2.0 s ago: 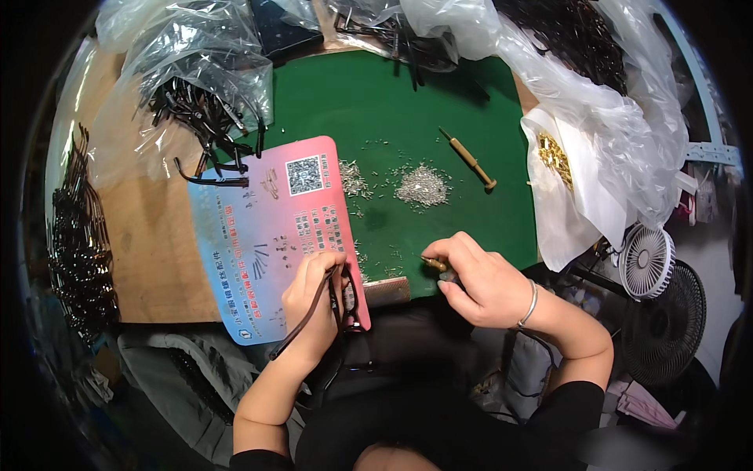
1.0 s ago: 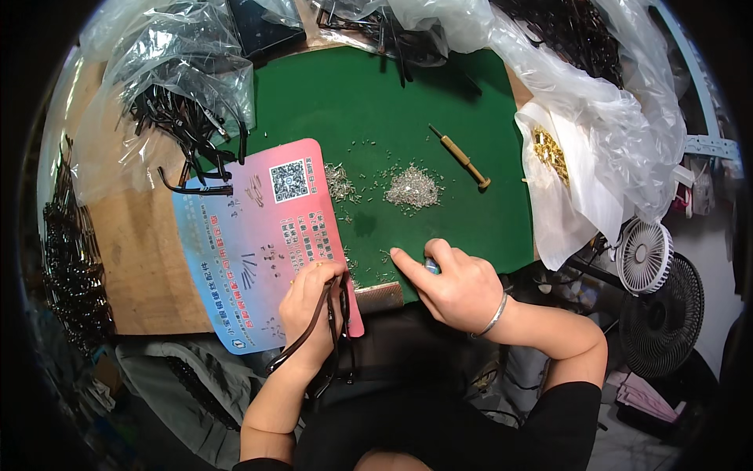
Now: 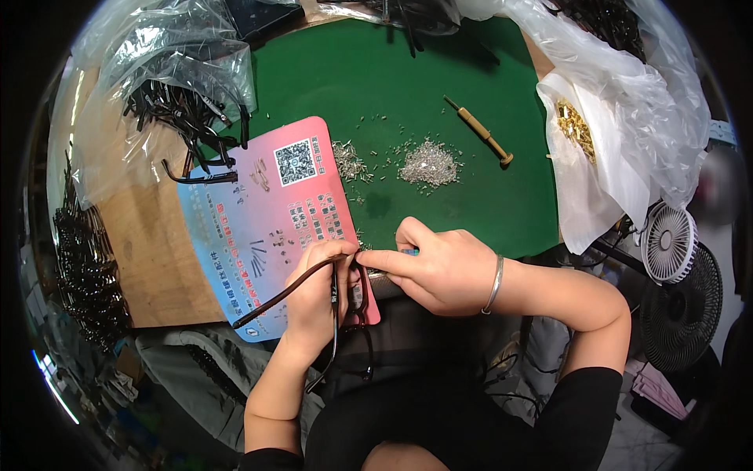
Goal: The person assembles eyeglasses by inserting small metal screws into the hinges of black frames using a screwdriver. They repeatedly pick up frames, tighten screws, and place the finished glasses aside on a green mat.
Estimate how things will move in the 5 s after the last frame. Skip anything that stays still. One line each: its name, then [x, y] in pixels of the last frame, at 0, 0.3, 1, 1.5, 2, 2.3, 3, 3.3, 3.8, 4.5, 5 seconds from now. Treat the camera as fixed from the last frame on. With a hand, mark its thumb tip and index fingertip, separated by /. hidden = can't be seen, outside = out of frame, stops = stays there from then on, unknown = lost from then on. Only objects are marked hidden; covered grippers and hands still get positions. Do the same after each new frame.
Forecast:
brass-tipped powered screwdriver: [409, 252] [407, 252] [399, 248] [431, 244] [440, 251] [433, 254] [422, 260] [412, 260] [406, 282] [388, 279] [392, 280]
dark eyeglass frame: [362, 313] [364, 313] [363, 308] [329, 244] [330, 239] [332, 241] [324, 236] [325, 233] [325, 236] [330, 234] [331, 232]
dark temple arm: [334, 330] [337, 329] [337, 329] [302, 290] [248, 282] [268, 303] [324, 354] [336, 350] [332, 376] [321, 369] [327, 364]
left hand: [347, 256]/[349, 244] [344, 250]/[349, 246] [344, 246]/[347, 241] [289, 196]/[285, 168] [284, 249]/[277, 241] [350, 326]/[351, 323] [359, 300]/[356, 298] [359, 298]/[353, 296] stops
right hand: [399, 279]/[367, 258] [405, 269]/[368, 252] [400, 263]/[377, 246] [413, 278]/[394, 235] [433, 272]/[408, 249] [432, 271]/[399, 250] [427, 273]/[396, 258] [426, 270]/[385, 258] [412, 298]/[369, 290] [400, 296]/[360, 281] [398, 293]/[368, 276]

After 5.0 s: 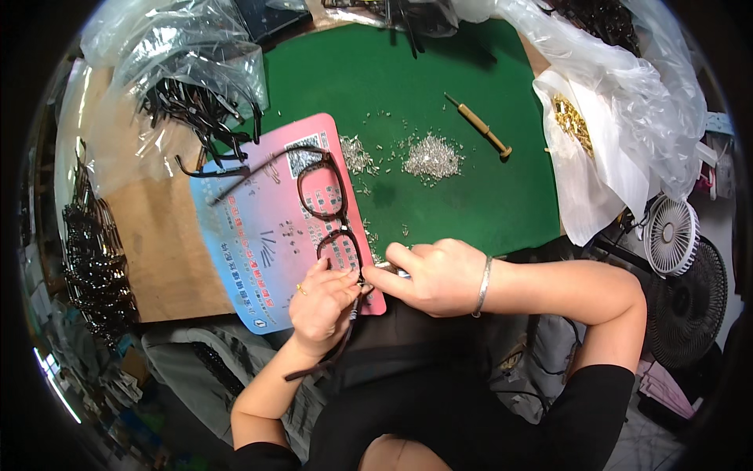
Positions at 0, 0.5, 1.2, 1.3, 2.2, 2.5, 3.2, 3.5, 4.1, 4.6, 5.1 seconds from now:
brass-tipped powered screwdriver: [398, 272] [429, 249] [430, 243] [442, 242] [522, 182] [554, 157] [547, 131] [547, 139] [539, 146] [482, 272] [461, 276]
dark eyeglass frame: [339, 224] [269, 292] [198, 297] stops
dark temple arm: [333, 353] [243, 312] [156, 254] stops
dark temple arm: hidden hidden hidden [227, 152] [333, 260] [308, 276] [401, 281] [394, 285] [395, 280] [428, 297] [417, 310]
left hand: [366, 288]/[355, 291] [297, 321]/[291, 327] [237, 169]/[238, 166] [215, 172]/[215, 155] [324, 289]/[311, 285] [308, 284]/[292, 249] [402, 282]/[411, 262] [397, 286]/[402, 266] [399, 285]/[403, 264] [427, 307]/[440, 287] [413, 315]/[430, 305]
right hand: [403, 285]/[373, 268] [430, 263]/[417, 233] [429, 263]/[423, 237] [444, 257]/[439, 234] [508, 189]/[528, 156] [536, 163]/[541, 156] [532, 141]/[535, 137] [538, 151]/[534, 147] [522, 155]/[530, 150] [455, 289]/[457, 277] [436, 312]/[430, 295]

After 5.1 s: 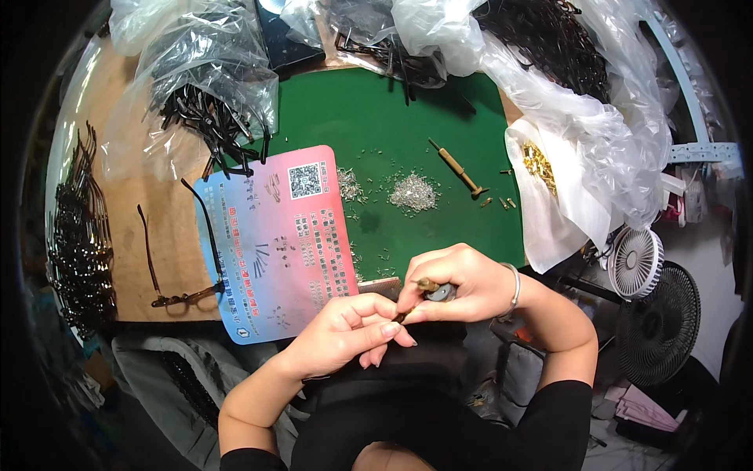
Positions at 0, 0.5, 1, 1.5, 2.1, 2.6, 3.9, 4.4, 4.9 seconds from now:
brass-tipped powered screwdriver: [437, 288] [415, 282] [452, 237] [445, 238] [404, 275] [397, 283] hidden [410, 246] [528, 170]
dark temple arm: [397, 320] [392, 314] [359, 276] [347, 281] [350, 273] [354, 271] [337, 261] [371, 108] [348, 273]
left hand: [393, 324]/[408, 317] [388, 317]/[405, 297] [358, 282]/[364, 261] [348, 288]/[354, 266] [354, 280]/[355, 260] [353, 275]/[354, 255] [341, 267]/[342, 240] [441, 103]/[447, 96] [349, 228]/[344, 197]
right hand: [414, 319]/[410, 305] [402, 309]/[403, 271] [433, 252]/[427, 222] [433, 252]/[421, 222] [390, 298]/[373, 276] [385, 298]/[371, 274] [426, 275]/[416, 244] [412, 262]/[405, 237] [509, 185]/[513, 178]

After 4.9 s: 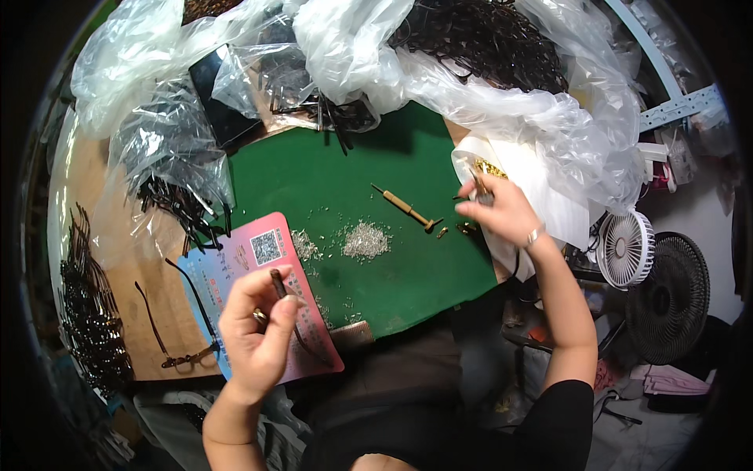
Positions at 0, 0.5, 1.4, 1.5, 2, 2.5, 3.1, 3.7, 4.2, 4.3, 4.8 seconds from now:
brass-tipped powered screwdriver: [481, 188] [471, 199] [391, 305] [385, 308] [378, 320] [381, 291] [379, 294] [355, 318] [341, 329] [338, 328] [335, 326]
dark temple arm: [296, 336] [326, 417] hidden hidden hidden hidden hidden hidden hidden hidden hidden
dark temple arm: [280, 288] [333, 345] [347, 353] [352, 355] [352, 364] [321, 334] [315, 332] stops
left hand: [291, 298]/[282, 271] [333, 344]/[339, 331] [361, 351]/[362, 332] [360, 351]/[367, 335] [363, 357]/[367, 333] [322, 334]/[326, 311] [316, 340]/[322, 322] [318, 330]/[320, 313] [322, 331]/[318, 307] stops
right hand: [463, 209]/[468, 200] [456, 212]/[465, 208] [367, 336]/[375, 329] [364, 339]/[371, 330] [355, 350]/[363, 322] [378, 316]/[359, 287] [376, 309]/[351, 285] [368, 325]/[343, 305] [340, 336]/[323, 319] [340, 334]/[330, 325] [329, 331]/[323, 318]

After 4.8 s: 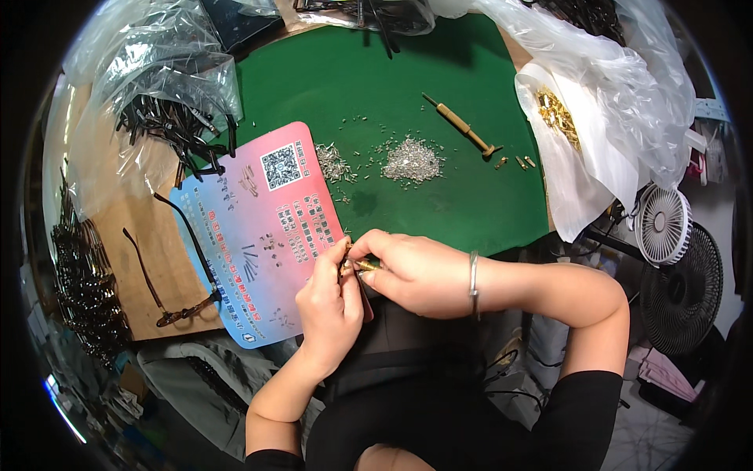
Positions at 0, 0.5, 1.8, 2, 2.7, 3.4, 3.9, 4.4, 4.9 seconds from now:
brass-tipped powered screwdriver: [369, 265] hidden [596, 61] [504, 181] [399, 258] [446, 245] [441, 244] [405, 254] [386, 249]
dark eyeglass frame: hidden hidden [518, 19] [411, 152] [362, 301] [342, 311] [344, 315] stops
dark temple arm: hidden hidden [296, 306] [307, 292] [315, 285] [331, 301] [334, 301] [321, 301] [322, 297]
dark temple arm: [345, 266] [319, 255] [266, 269] [260, 270] [238, 273] [292, 309] [290, 314] [281, 304] [272, 295]
left hand: [345, 270]/[344, 238] [328, 256]/[321, 223] [309, 248]/[306, 241] [313, 257]/[305, 250] [298, 244]/[299, 241] [326, 257]/[324, 251] [326, 261]/[326, 252] [322, 262]/[328, 249] [326, 258]/[329, 248]
right hand: [363, 272]/[354, 254] [412, 278]/[399, 244] [575, 74]/[584, 68] [490, 207]/[494, 189] [404, 278]/[384, 241] [443, 263]/[409, 243] [437, 262]/[407, 234] [397, 275]/[361, 254] [377, 276]/[344, 256]

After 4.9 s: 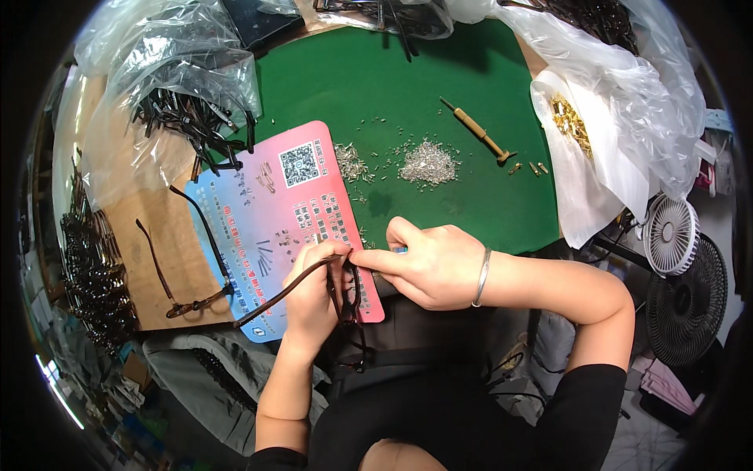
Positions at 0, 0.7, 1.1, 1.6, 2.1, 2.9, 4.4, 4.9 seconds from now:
brass-tipped powered screwdriver: [399, 250] [388, 252] [420, 247] [462, 231] [456, 255] [459, 260] [407, 270] [401, 272]
dark eyeglass frame: [356, 316] [358, 315] [345, 282] [337, 243] [337, 243] [339, 234] stops
dark temple arm: [334, 294] [339, 297] [312, 278] [237, 292] [247, 355] [356, 345] [337, 356] [342, 366]
dark temple arm: [284, 291] [279, 262] [261, 299] [263, 185] [263, 185] [273, 188] [252, 175] [253, 179]
left hand: [339, 256]/[343, 247] [340, 248]/[340, 243] [319, 231]/[318, 220] [289, 256]/[290, 247] [325, 304]/[321, 301] [366, 299]/[357, 298] stops
right hand: [389, 276]/[357, 255] [390, 261]/[359, 241] [423, 265]/[409, 239] [444, 264]/[426, 233] [455, 270]/[424, 251] [453, 271]/[427, 253] [408, 293]/[384, 280] [402, 298]/[377, 277]

